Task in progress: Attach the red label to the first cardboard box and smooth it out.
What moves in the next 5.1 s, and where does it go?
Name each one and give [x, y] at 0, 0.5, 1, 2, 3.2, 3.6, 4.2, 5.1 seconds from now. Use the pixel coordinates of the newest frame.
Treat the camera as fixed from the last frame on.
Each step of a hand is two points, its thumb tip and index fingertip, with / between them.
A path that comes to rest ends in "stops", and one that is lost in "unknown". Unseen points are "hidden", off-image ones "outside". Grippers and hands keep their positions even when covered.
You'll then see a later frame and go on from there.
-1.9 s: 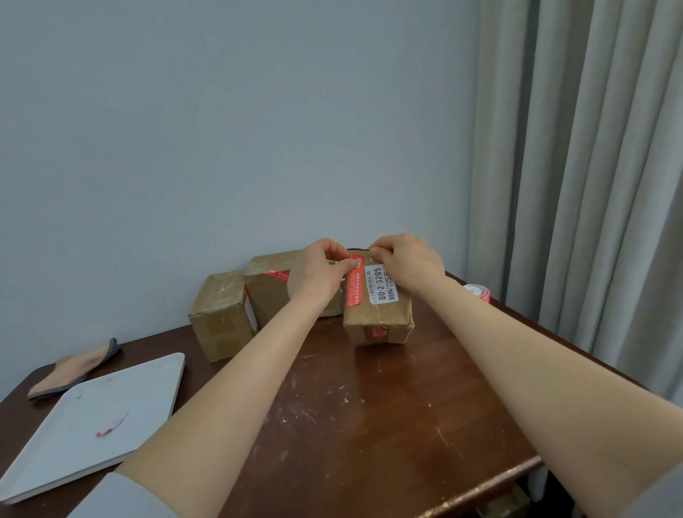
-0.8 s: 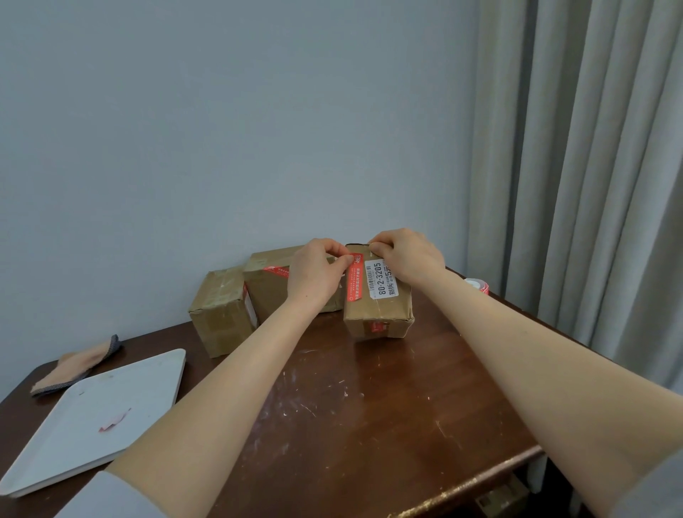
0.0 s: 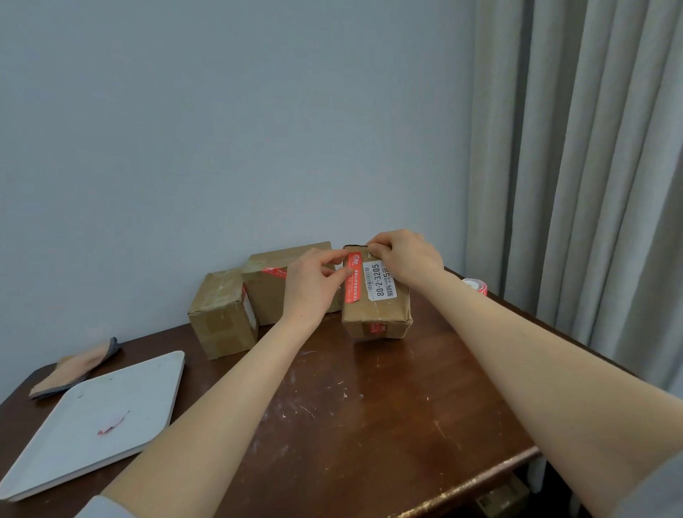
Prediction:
left hand: [352, 264]/[349, 246] [348, 257]/[348, 258] [351, 256]/[348, 259] [352, 261]/[350, 264] [357, 268]/[353, 259] [356, 268]/[352, 264] stops

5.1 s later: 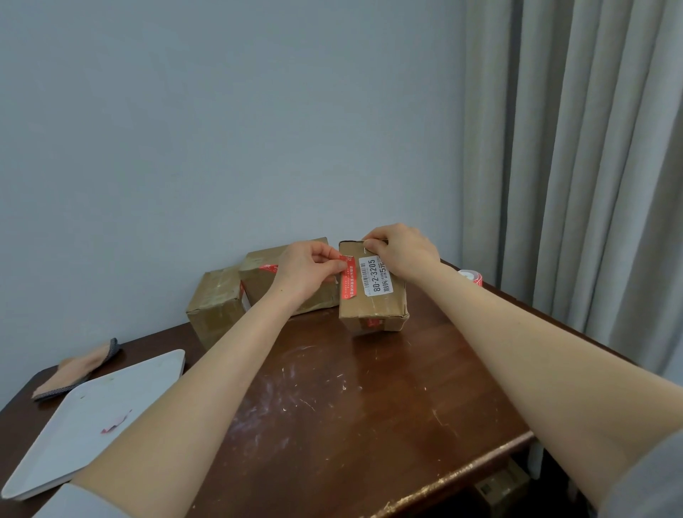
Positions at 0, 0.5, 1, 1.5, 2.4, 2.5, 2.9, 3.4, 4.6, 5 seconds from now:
small cardboard box with white shipping labels: [374, 290] [372, 292] [382, 306] [385, 315] [364, 329] [367, 329] stops
red label: [349, 278] [346, 267] [332, 251] [336, 264] [320, 271] [324, 270] [337, 266] [345, 263] [352, 266] [356, 290]
left hand: [346, 262]/[343, 259] [340, 255]/[338, 252] [325, 251]/[323, 248] [327, 261]/[325, 259] [319, 275]/[314, 272] [323, 274]/[319, 271] [327, 262]/[322, 263] [333, 260]/[330, 265] [331, 263]/[331, 263] [338, 282]/[331, 274]
right hand: [367, 236]/[360, 242] [365, 237]/[359, 243] [373, 262]/[360, 263] [354, 290]/[384, 256] [377, 317]/[348, 293] [383, 317]/[350, 293] [353, 251]/[364, 267] [355, 263]/[363, 269] [366, 256]/[374, 265] [365, 281]/[384, 287]

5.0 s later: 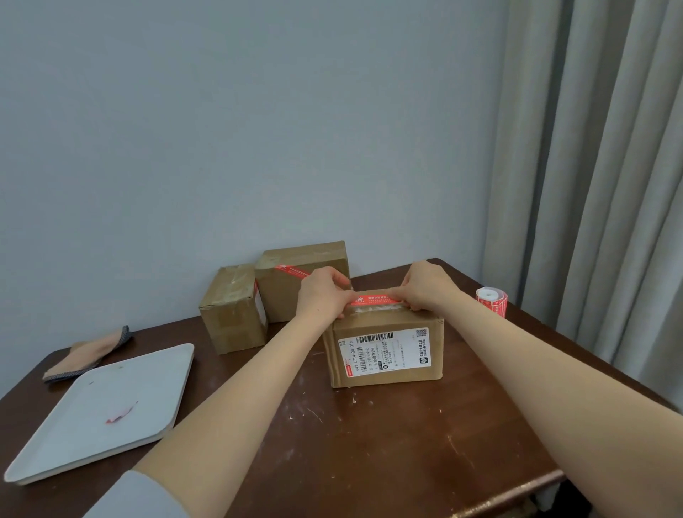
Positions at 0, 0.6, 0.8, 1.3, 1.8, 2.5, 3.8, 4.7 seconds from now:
left hand: [357, 290]/[349, 282] [358, 297]/[350, 286] [357, 299]/[349, 285] [353, 298]/[344, 282] [361, 304]/[364, 283] [384, 330]/[360, 294] [376, 333]/[360, 302] [377, 339]/[361, 304]
right hand: [384, 291]/[403, 299] [392, 297]/[408, 304] [389, 297]/[408, 301] [393, 295]/[408, 299] [397, 284]/[384, 281] [376, 332]/[392, 306] [385, 336]/[396, 313] [383, 337]/[402, 309]

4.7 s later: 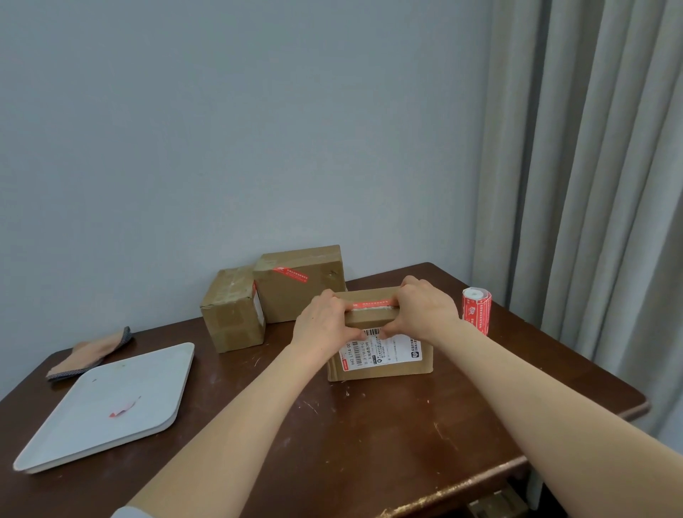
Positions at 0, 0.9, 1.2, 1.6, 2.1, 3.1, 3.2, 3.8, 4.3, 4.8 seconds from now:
left hand: [369, 334]/[354, 301] [375, 336]/[358, 297] [371, 338]/[353, 300] [368, 330]/[355, 286] [366, 330]/[353, 300] [379, 334]/[373, 296] [378, 335]/[370, 295] [367, 332]/[351, 296] [368, 328]/[368, 293] [366, 334]/[356, 301]
right hand: [374, 332]/[392, 306] [367, 334]/[374, 298] [371, 335]/[388, 300] [371, 332]/[379, 284] [372, 330]/[385, 302] [366, 335]/[368, 297] [368, 335]/[369, 297] [376, 330]/[393, 299] [365, 331]/[365, 296] [375, 331]/[386, 304]

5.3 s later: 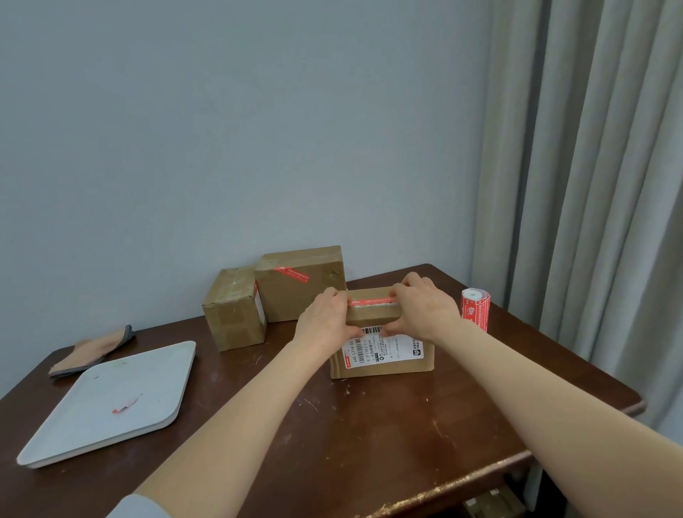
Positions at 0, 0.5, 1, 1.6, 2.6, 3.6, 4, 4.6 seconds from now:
left hand: [365, 328]/[352, 295] [367, 330]/[361, 297] [366, 331]/[350, 300] [373, 333]/[358, 297] [368, 329]/[357, 305] [374, 330]/[362, 293] [359, 328]/[329, 284] [353, 329]/[346, 290]
right hand: [376, 330]/[388, 291] [370, 328]/[381, 302] [376, 331]/[394, 299] [370, 332]/[386, 297] [377, 329]/[390, 300] [373, 331]/[387, 299] [392, 330]/[416, 273] [396, 332]/[404, 288]

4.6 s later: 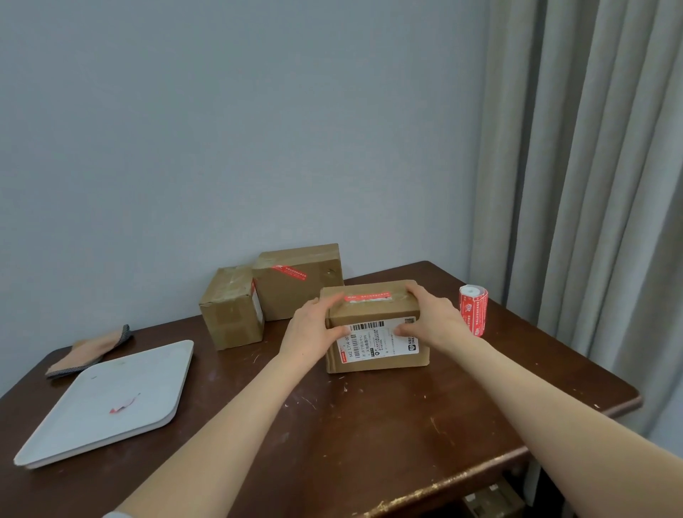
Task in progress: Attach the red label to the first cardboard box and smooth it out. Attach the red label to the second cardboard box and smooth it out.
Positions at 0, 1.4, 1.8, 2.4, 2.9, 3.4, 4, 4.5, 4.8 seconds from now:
small cardboard box with white shipping labels: [375, 327] [373, 307] [376, 311] [377, 314] [379, 304] [378, 278] [401, 252] [391, 256] [391, 256]
red label: [367, 296] [369, 317] [370, 316] [371, 314] [375, 267] [374, 264] [401, 238] [396, 246] [396, 246]
left hand: [350, 327]/[343, 288] [334, 259]/[334, 281] [337, 260]/[338, 282] [350, 282]/[345, 283] [330, 259]/[338, 269] [331, 286]/[330, 269] [377, 237]/[379, 238] [358, 236]/[360, 227] [279, 242]/[265, 238]
right hand: [393, 329]/[401, 286] [411, 264]/[423, 273] [415, 268]/[427, 274] [418, 281]/[428, 283] [421, 294]/[418, 272] [424, 269]/[429, 265] [432, 251]/[428, 248] [406, 240]/[420, 218] [328, 263]/[345, 251]

